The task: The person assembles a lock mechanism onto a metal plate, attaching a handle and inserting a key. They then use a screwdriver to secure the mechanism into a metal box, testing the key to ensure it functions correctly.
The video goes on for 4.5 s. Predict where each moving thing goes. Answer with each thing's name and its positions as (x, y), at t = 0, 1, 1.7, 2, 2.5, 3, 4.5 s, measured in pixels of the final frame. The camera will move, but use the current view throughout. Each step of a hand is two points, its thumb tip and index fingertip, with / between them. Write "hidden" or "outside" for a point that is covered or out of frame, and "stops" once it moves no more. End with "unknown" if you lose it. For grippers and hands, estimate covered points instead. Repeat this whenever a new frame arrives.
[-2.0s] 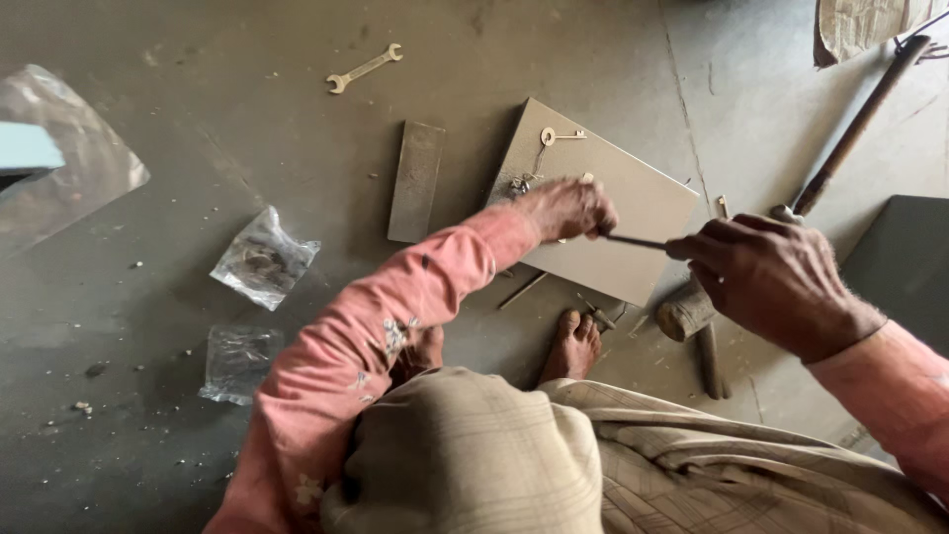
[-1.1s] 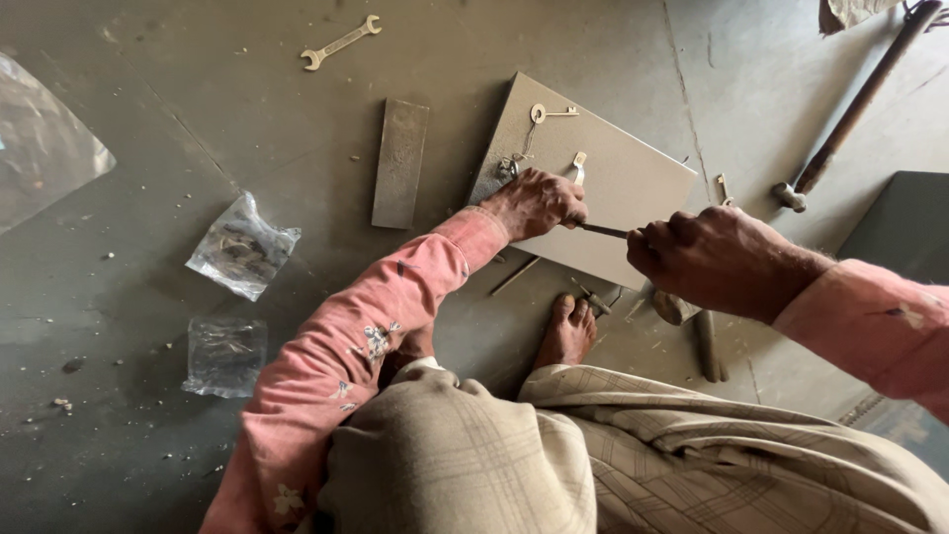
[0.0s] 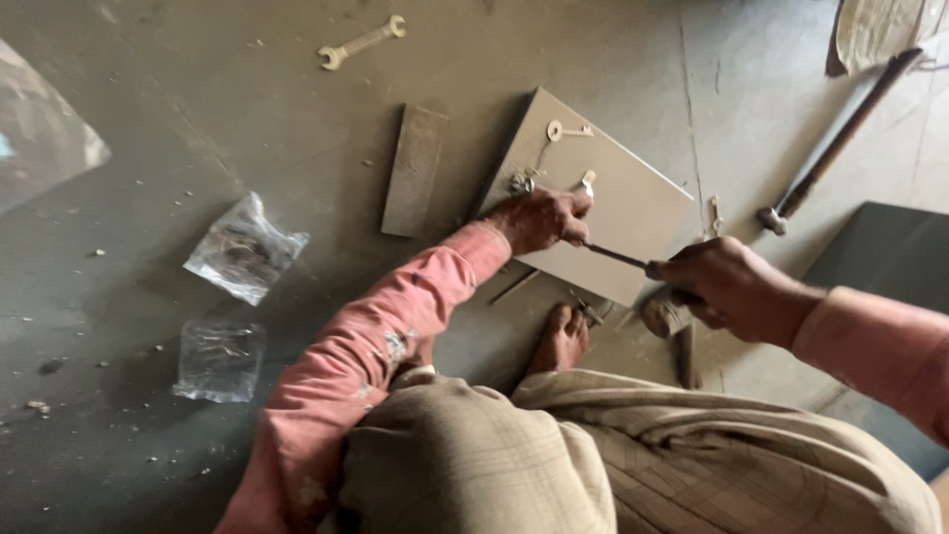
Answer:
screwdriver: (649, 267) (680, 201) (684, 196) (705, 200) (732, 221) (680, 206) (681, 209)
grey metal plate with handle and lock: (587, 197) (609, 162) (613, 157) (605, 159) (593, 123) (605, 148) (608, 141)
left hand: (579, 233)/(578, 238) (600, 194)/(605, 195) (620, 185)/(613, 180) (606, 195)/(619, 161) (592, 151)/(597, 126) (594, 182)/(605, 181) (596, 180)/(597, 188)
right hand: (667, 273)/(684, 282) (697, 196)/(691, 199) (694, 195)/(699, 196) (723, 202)/(731, 207) (753, 232)/(754, 229) (704, 209)/(705, 204) (690, 225)/(694, 206)

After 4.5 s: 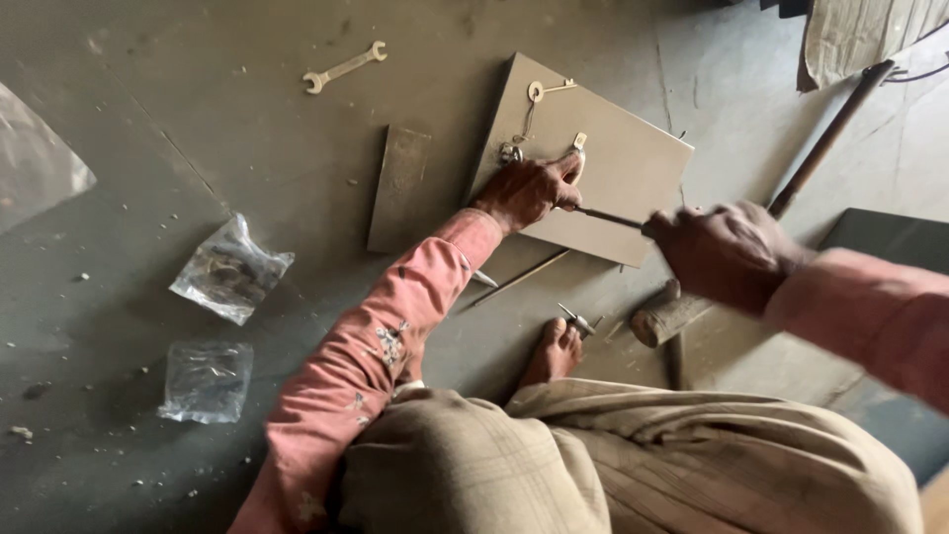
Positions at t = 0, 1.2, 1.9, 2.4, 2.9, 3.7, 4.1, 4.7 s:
screwdriver: (648, 227) (659, 234) (660, 236) (673, 251) (516, 306) (534, 329) stops
grey metal plate with handle and lock: (578, 163) (578, 173) (589, 168) (588, 163) (616, 156) (676, 8) outside outside
grey metal drawer box: (877, 269) (877, 269) (877, 269) (877, 269) (877, 269) (877, 269) (877, 269) outside
loose bunch of keys: (682, 253) (682, 253) (682, 253) (682, 253) (682, 253) (662, 251) (828, 355) (822, 444)
left hand: (568, 200)/(569, 207) (575, 206)/(576, 210) (579, 193)/(582, 201) (566, 190)/(588, 168) (548, 147)/(528, 155) outside (488, 297)/(506, 309) (638, 187)/(621, 147)
right hand: (655, 243)/(659, 224) (678, 256)/(680, 213) (686, 268)/(671, 235) (692, 263)/(695, 251) (551, 321)/(551, 298) (658, 248)/(656, 249) (818, 339)/(826, 340) outside

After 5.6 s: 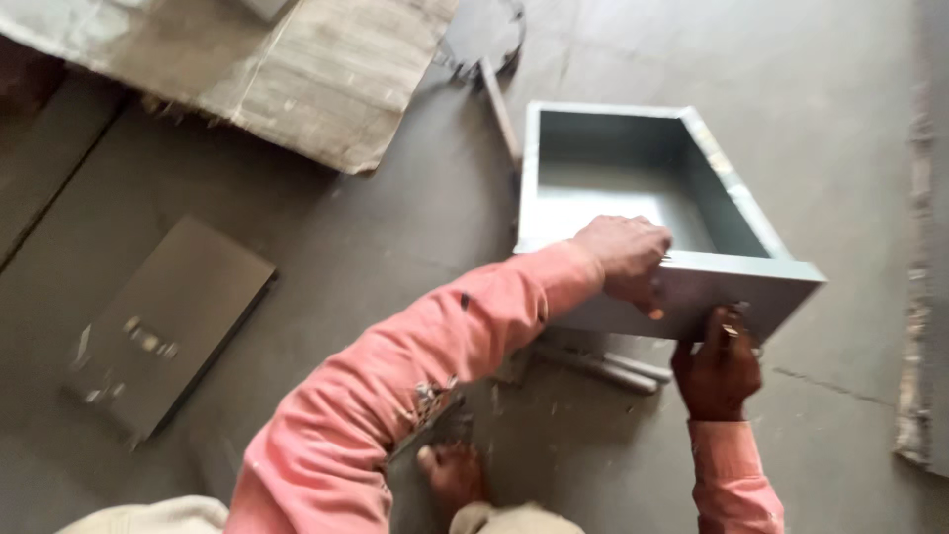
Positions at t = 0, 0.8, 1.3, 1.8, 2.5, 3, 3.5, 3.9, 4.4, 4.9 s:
grey metal drawer box: (652, 223) (380, 247) (343, 276) (360, 291) (345, 305) (363, 299) (357, 323) (361, 324) (363, 326) (363, 334)
T-handle tap wrench: (422, 405) (422, 405) (422, 405) hidden hidden (457, 428) (447, 276) (251, 274) stops
loose bunch of keys: (737, 335) (398, 174) (293, 277) (358, 270) hidden hidden hidden hidden hidden hidden
left hand: (656, 313)/(641, 269) (221, 195)/(283, 267) (152, 258)/(236, 272) (159, 287)/(214, 257) (90, 262)/(123, 189) (196, 262)/(218, 271) (198, 274)/(256, 262) (189, 269)/(247, 270) (189, 273)/(245, 273) (184, 282)/(248, 275)
right hand: (701, 318)/(716, 304) (426, 220)/(385, 181) (360, 289)/(317, 255) (393, 238)/(373, 235) (417, 356)/(420, 355) (450, 335)/(448, 326) (479, 290)/(474, 260) (304, 293)/(285, 268) (310, 289)/(281, 269) (321, 282)/(290, 266)

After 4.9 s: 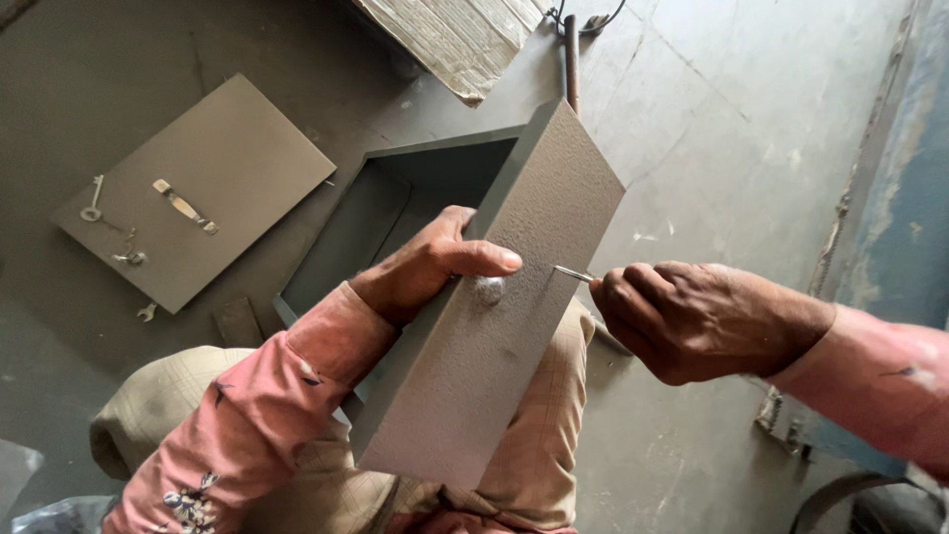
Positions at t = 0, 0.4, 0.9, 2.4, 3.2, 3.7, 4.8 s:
grey metal drawer box: (452, 282) (428, 281) (407, 291) (411, 283) (423, 280) stops
T-handle tap wrench: (601, 283) (607, 297) (603, 303) (596, 288) (621, 275) (635, 283) (633, 284)
left hand: (508, 259)/(528, 255) (516, 284)/(540, 270) (523, 305)/(538, 284) (533, 280)/(545, 284) (540, 270)/(551, 278) (535, 264)/(550, 271) (541, 259)/(558, 268)
right hand: (631, 310)/(610, 281) (640, 314)/(607, 289) (624, 325)/(605, 288) (617, 303)/(590, 270) (629, 286)/(620, 259) (695, 324)/(687, 277) (689, 331)/(692, 276)

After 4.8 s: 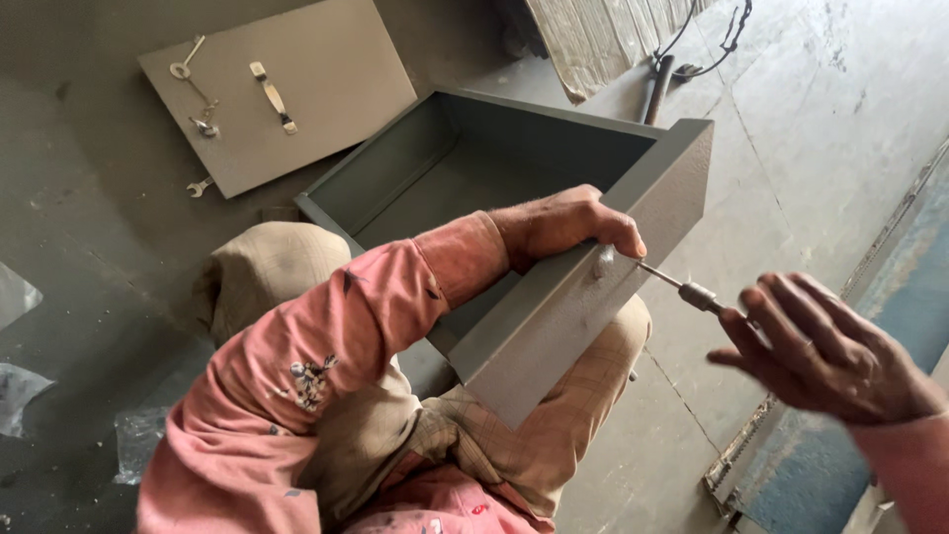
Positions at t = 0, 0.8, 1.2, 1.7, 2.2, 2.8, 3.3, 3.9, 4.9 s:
left hand: (637, 246)/(634, 265) (638, 248)/(635, 266) (634, 241)/(635, 259) (638, 245)/(636, 261) (639, 244)/(637, 259) (636, 249)/(631, 265) (636, 249)/(633, 265) (639, 254)/(632, 269) (637, 247)/(620, 226)
right hand: (726, 358)/(746, 310) (708, 341)/(762, 307) (734, 294)/(735, 310) (722, 347)/(755, 295) (737, 310)/(762, 285) (713, 359)/(736, 301) (727, 328)/(744, 314) (728, 301)/(733, 302) (733, 313)/(726, 321)

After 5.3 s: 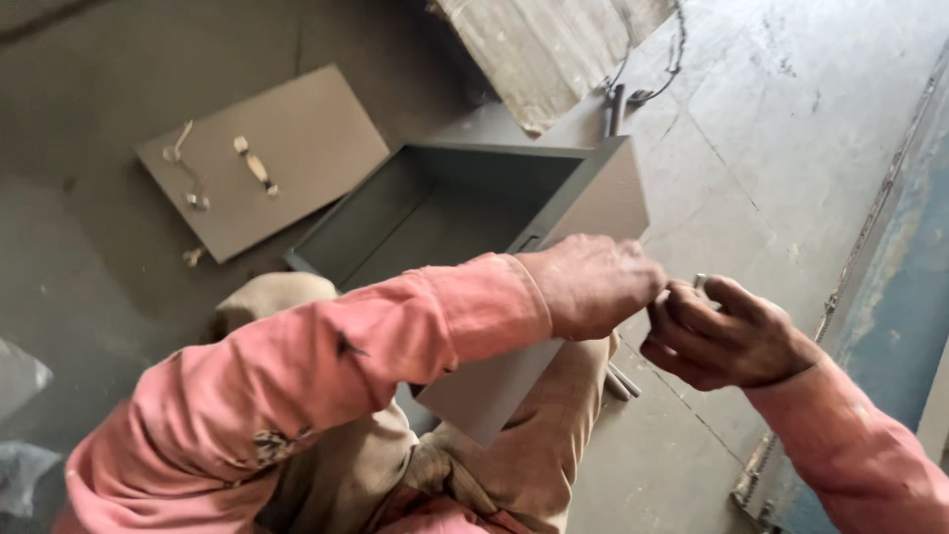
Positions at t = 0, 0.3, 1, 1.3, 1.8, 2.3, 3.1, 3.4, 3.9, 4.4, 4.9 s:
T-handle tap wrench: (675, 292) (656, 311) (665, 311) (647, 304) (650, 311) (659, 326) (644, 324) (647, 324) (644, 321) (657, 326) (674, 316)
left hand: (626, 308)/(641, 291) (625, 308)/(623, 289) (632, 294)/(624, 292) (642, 330)/(636, 279) (636, 312)/(635, 283) (657, 327)/(645, 296) (626, 355)/(638, 315) (633, 334)/(617, 304) (636, 328)/(630, 295) (651, 336)/(646, 303) (674, 329)/(666, 303)
right hand: (655, 318)/(655, 320) (673, 320)/(682, 297) (678, 308)/(702, 295) (647, 343)/(662, 314) (654, 332)/(675, 298) (652, 341)/(710, 294) (657, 346)/(678, 325) (655, 336)/(706, 303) (639, 339)/(689, 292) (649, 340)/(703, 292) (656, 364)/(692, 324)

